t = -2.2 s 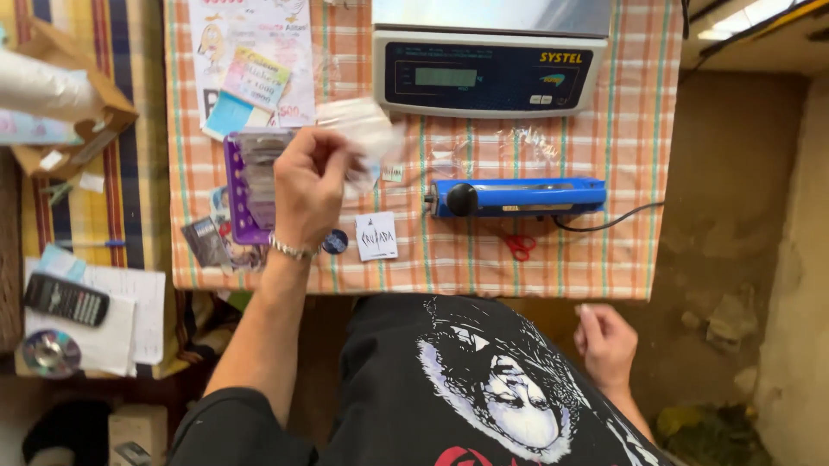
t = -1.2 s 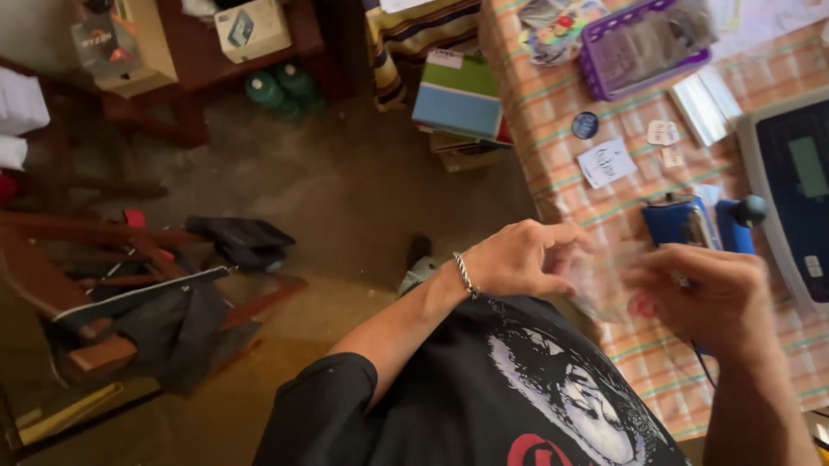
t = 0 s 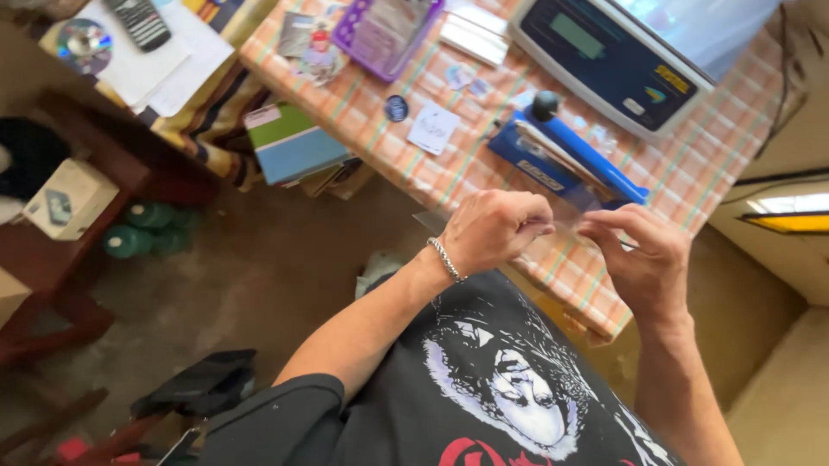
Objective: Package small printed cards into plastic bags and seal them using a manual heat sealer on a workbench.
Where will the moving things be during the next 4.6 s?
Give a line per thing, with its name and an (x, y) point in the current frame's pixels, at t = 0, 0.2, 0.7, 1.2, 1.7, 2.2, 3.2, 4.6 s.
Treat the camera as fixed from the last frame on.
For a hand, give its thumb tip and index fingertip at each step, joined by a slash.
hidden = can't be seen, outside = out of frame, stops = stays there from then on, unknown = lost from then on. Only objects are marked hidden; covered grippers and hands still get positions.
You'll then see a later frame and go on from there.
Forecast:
clear plastic bag: (567, 217) (582, 216) (536, 265) (494, 239) (492, 194) (508, 211) (528, 245) (539, 213)
white card with black lettering: (433, 128) (433, 128) (433, 128) (427, 129) (487, 121) (531, 140) (549, 175) (557, 144)
left hand: (550, 226)/(542, 224) (543, 215)/(543, 218) (425, 140)/(414, 127) (416, 151)/(428, 123) (489, 136)/(514, 86) (502, 139)/(501, 151) (472, 143)/(490, 108) (527, 146)/(525, 151)
right hand: (583, 221)/(587, 222) (618, 221)/(606, 222) (589, 264)/(573, 287) (528, 232)/(505, 236) (496, 153)/(492, 151) (533, 168)/(532, 179) (551, 192)/(549, 198) (554, 167)/(553, 169)

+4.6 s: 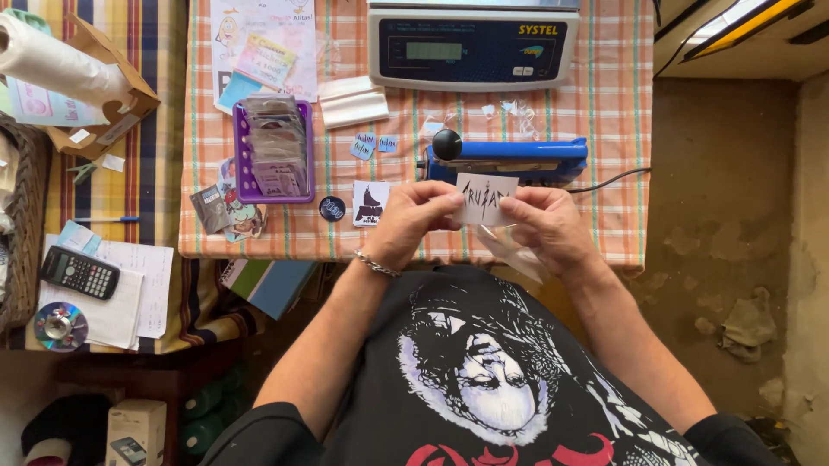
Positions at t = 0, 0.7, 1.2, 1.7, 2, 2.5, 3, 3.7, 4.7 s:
clear plastic bag: (512, 249) (495, 239) (526, 177) (536, 182) (534, 183) (508, 183) (517, 184) (514, 185) (525, 187)
white card with black lettering: (486, 199) (470, 183) (514, 218) (500, 209) (503, 212) (498, 142) (580, 113) (531, 146) (541, 174)
left hand: (463, 199)/(465, 199) (463, 185)/(457, 199) (500, 220)/(488, 225) (492, 216)/(480, 221) (489, 217)/(476, 223) (475, 141)/(467, 141) (555, 121)/(542, 124) (506, 136)/(519, 137) (515, 152)/(533, 153)
right hand: (497, 203)/(497, 203) (490, 184)/(489, 183) (547, 184)/(554, 117) (567, 168)/(566, 164) (576, 183)/(593, 162) (547, 195)/(549, 191) (534, 185)/(534, 176) (544, 167)/(544, 162) (550, 152)/(551, 150)

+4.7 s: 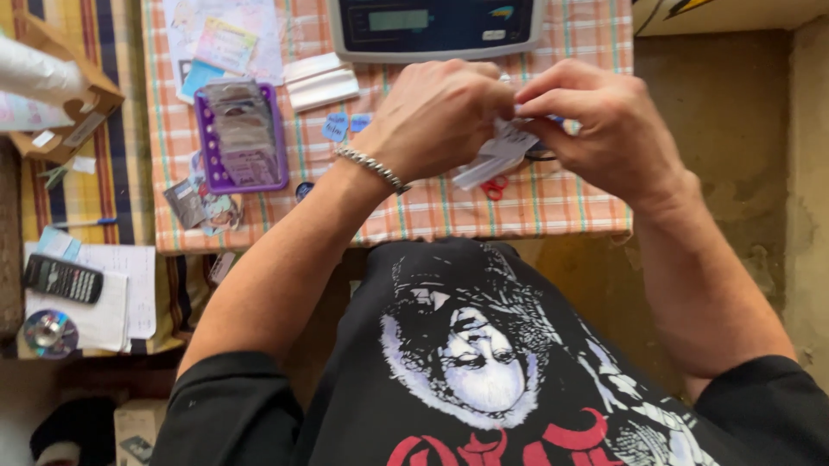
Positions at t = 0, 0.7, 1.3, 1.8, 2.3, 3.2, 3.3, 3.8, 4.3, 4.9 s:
clear plastic bag: (495, 155) (509, 135) (552, 114) (541, 138) (510, 123) (528, 132) (504, 127) (507, 111) (491, 110) (370, 130)
white card with black lettering: (510, 140) (514, 138) (522, 131) (531, 147) (510, 158) (473, 177) (479, 174) (496, 166) (454, 174) (357, 182)
left hand: (482, 119)/(501, 119) (507, 168)/(500, 134) (518, 147)/(532, 69) (542, 124)/(537, 129) (479, 125)/(483, 89) (502, 129)/(510, 58) (496, 114)/(492, 87) (435, 105)/(438, 109) (444, 174)/(449, 188) (355, 186)/(361, 193)
right hand: (517, 116)/(517, 113) (520, 120)/(526, 113) (609, 80)/(620, 82) (605, 111)/(619, 66) (637, 137)/(673, 58) (604, 136)/(538, 96) (542, 153)/(492, 122) (507, 131)/(505, 127) (541, 84)/(542, 71) (399, 6)/outside

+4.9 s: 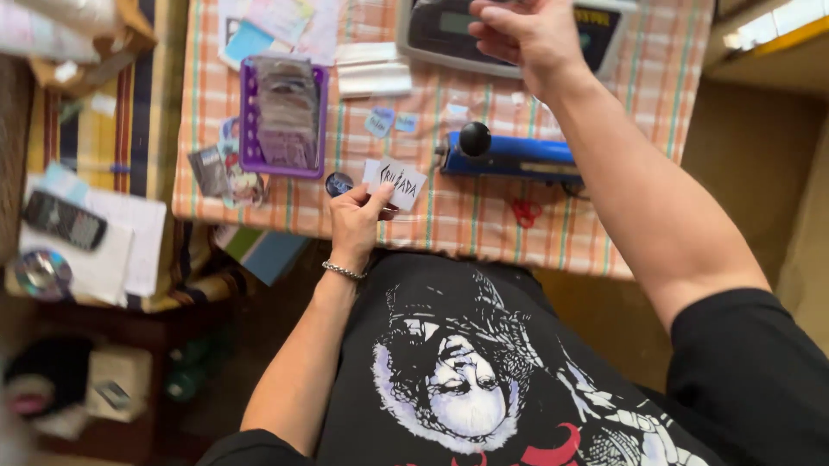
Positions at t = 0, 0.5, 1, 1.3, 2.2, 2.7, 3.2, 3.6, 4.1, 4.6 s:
clear plastic bag: (421, 136) (524, 147) (540, 141) (542, 147) (540, 155) (535, 159) (538, 158) (538, 179) (472, 307) (469, 295)
white card with black lettering: (394, 184) (512, 203) (539, 175) (542, 170) (546, 169) (546, 169) (547, 167) (551, 177) (482, 300) (482, 288)
blue heat sealer with black knob: (516, 155) (516, 155) (516, 155) (527, 146) (530, 141) (530, 137) (531, 139) (527, 139) (520, 161) (525, 155)
left hand: (392, 188)/(396, 196) (506, 210)/(510, 215) (535, 177)/(536, 190) (537, 174)/(539, 177) (542, 168)/(544, 188) (533, 170)/(539, 176) (532, 170)/(537, 172) (539, 191)/(545, 190) (475, 317)/(478, 311) (473, 307)/(478, 301)
right hand: (482, 15)/(485, 6) (528, 44)/(536, 30) (546, 49)/(536, 49) (499, 133)/(492, 117) (476, 129)/(467, 123) (478, 122)/(464, 106) (476, 117)/(492, 103) (473, 113)/(486, 102) (478, 122)/(460, 108) (529, 142)/(507, 138)

